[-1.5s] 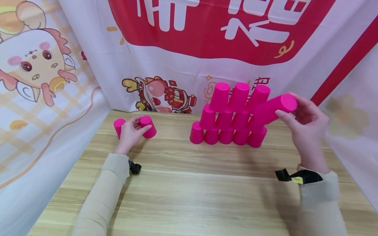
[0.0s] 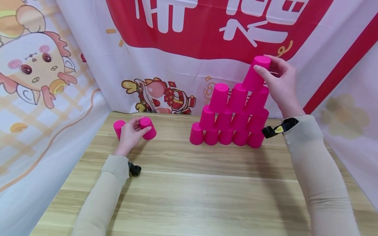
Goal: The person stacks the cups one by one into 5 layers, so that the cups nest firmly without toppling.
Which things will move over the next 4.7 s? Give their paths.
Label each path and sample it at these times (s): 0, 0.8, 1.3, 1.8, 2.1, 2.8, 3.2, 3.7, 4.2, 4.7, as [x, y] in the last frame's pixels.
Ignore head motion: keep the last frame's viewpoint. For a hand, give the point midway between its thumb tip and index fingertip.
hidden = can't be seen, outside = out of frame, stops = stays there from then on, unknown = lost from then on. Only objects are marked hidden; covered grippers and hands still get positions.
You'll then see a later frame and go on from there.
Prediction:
pink plastic cup: [148, 128] [177, 109] [203, 81] [227, 66] [235, 71] stops
left hand: [144, 123] [173, 101] [198, 74] [226, 56] [235, 59] [226, 61] [196, 71] [162, 102] [125, 119] [117, 124]
right hand: [257, 63] [259, 67] [258, 68] [258, 69] [258, 70] [259, 71] [267, 72] [277, 83] [272, 104] [269, 114]

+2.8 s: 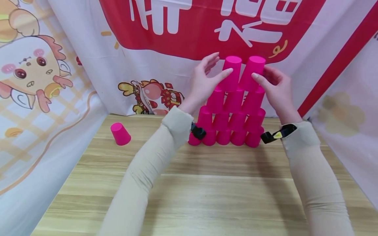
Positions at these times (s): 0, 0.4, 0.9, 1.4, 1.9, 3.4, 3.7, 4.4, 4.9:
pink plastic cup: [120, 134] [120, 134] [120, 134] [120, 134] [119, 133] [171, 122] [185, 121] [212, 78] [240, 30]
left hand: [221, 62] [191, 72] [159, 103] [122, 121] [114, 127] [167, 114] [182, 112] [211, 69] [241, 20]
right hand: [254, 71] [262, 72] [272, 83] [267, 104] [265, 114] [265, 123] [264, 124] [264, 125] [263, 128]

